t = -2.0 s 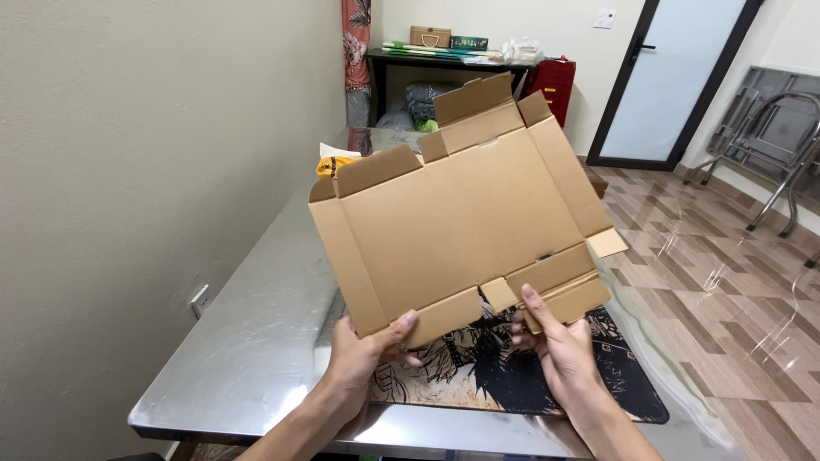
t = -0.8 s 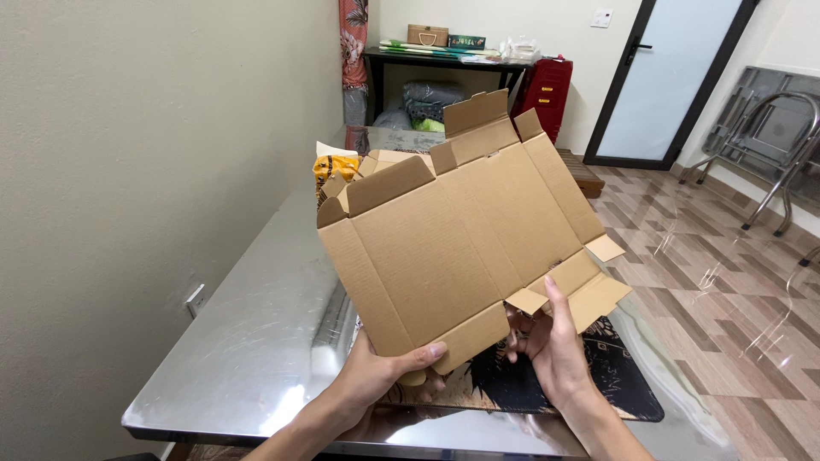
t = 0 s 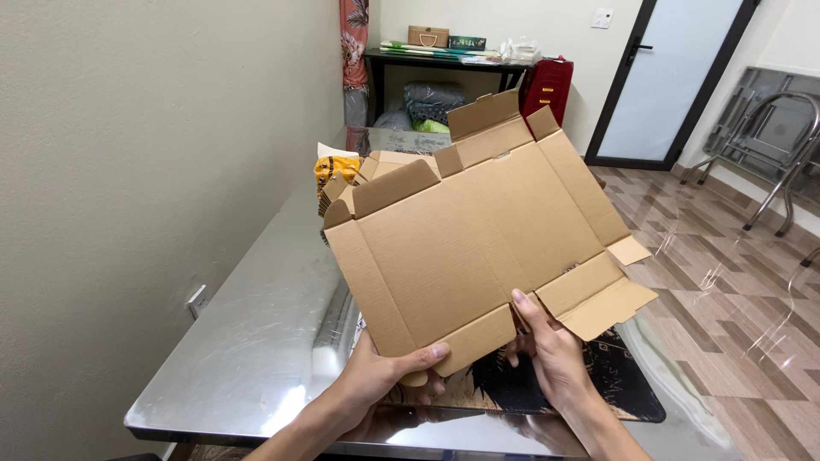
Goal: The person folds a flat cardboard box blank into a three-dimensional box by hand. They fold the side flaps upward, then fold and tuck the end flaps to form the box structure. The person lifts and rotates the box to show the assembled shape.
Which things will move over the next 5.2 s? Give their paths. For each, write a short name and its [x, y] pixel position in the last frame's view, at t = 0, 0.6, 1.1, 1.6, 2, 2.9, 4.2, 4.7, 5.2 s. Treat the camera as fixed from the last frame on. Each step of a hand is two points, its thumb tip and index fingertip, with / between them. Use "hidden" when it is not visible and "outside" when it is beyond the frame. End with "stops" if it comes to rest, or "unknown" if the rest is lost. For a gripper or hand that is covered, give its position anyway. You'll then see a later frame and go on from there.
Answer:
flat brown cardboard box blank: [493, 233] [484, 241] [502, 235] [496, 239] [491, 235] [445, 211] [428, 195] [429, 199] [422, 199]
left hand: [450, 347]/[430, 331] [444, 339]/[439, 340] [443, 342]/[452, 372] [456, 370]/[454, 348] [429, 328]/[415, 303] [445, 343]/[434, 386] [421, 316]/[421, 324] [414, 311]/[412, 313] [407, 303]/[411, 321]
right hand: [516, 296]/[511, 303] [498, 309]/[494, 310] [517, 299]/[521, 306] [490, 318]/[490, 324] [487, 322]/[488, 322] [482, 325]/[478, 336] [487, 315]/[487, 339] [493, 308]/[492, 333] [503, 304]/[498, 319]

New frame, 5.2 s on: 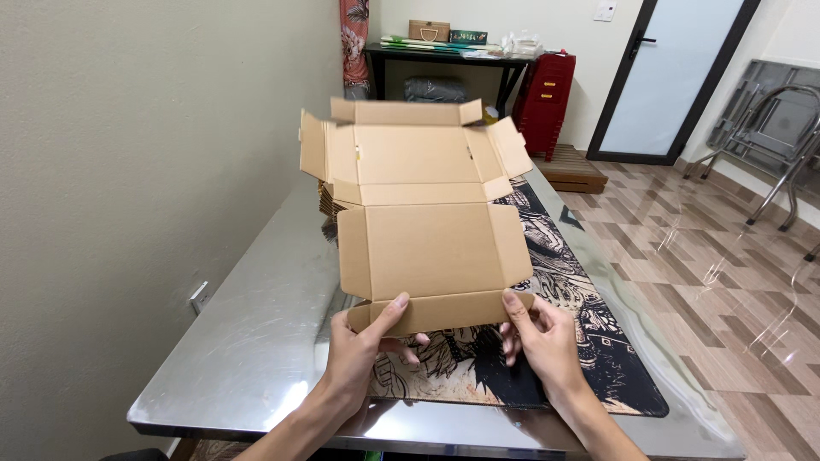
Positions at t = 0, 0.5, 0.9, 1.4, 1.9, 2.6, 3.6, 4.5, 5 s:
flat brown cardboard box blank: [423, 193] [422, 189] [422, 193] [429, 189] [455, 182] [462, 182] [443, 227] [419, 241] [416, 242]
left hand: [408, 298]/[413, 316] [409, 299]/[412, 315] [411, 302]/[408, 311] [404, 300]/[418, 316] [392, 289]/[408, 308] [403, 301]/[409, 306] [417, 315]/[424, 311] [456, 374]/[446, 340] [449, 349]/[442, 326]
right hand: [505, 298]/[500, 314] [505, 297]/[499, 299] [509, 296]/[502, 298] [513, 296]/[506, 304] [520, 290]/[526, 316] [526, 291]/[527, 325] [535, 285]/[535, 307] [543, 284]/[532, 282] [523, 293]/[524, 303]

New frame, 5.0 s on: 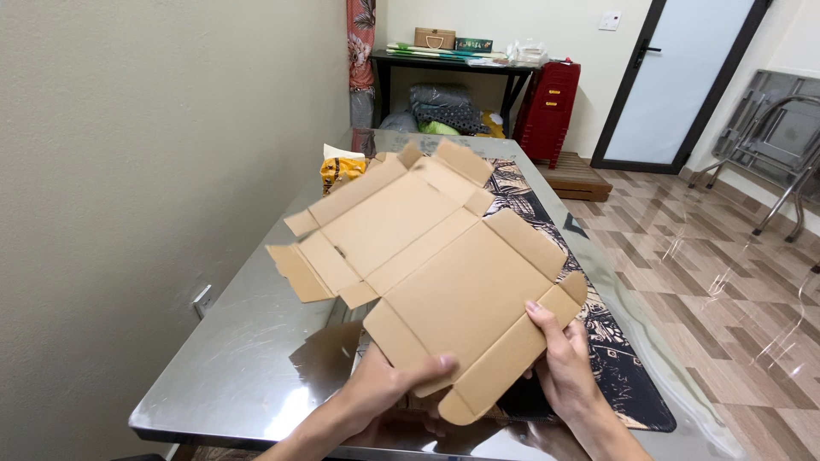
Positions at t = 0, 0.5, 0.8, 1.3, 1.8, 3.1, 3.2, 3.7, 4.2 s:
flat brown cardboard box blank: [422, 251] [400, 246] [398, 252] [391, 239] [393, 236] [373, 252] stops
left hand: [454, 360]/[447, 336] [443, 347]/[437, 323] [446, 354]/[443, 325] [445, 343]/[442, 320] [435, 333]/[426, 338] [451, 350]/[432, 376] [450, 350]/[428, 381] [450, 349]/[438, 368] [449, 351]/[439, 360]
right hand: [529, 304]/[530, 314] [485, 332]/[479, 345] [497, 332]/[482, 322] [484, 344]/[473, 336] [471, 353]/[472, 369] [474, 338]/[496, 384] stops

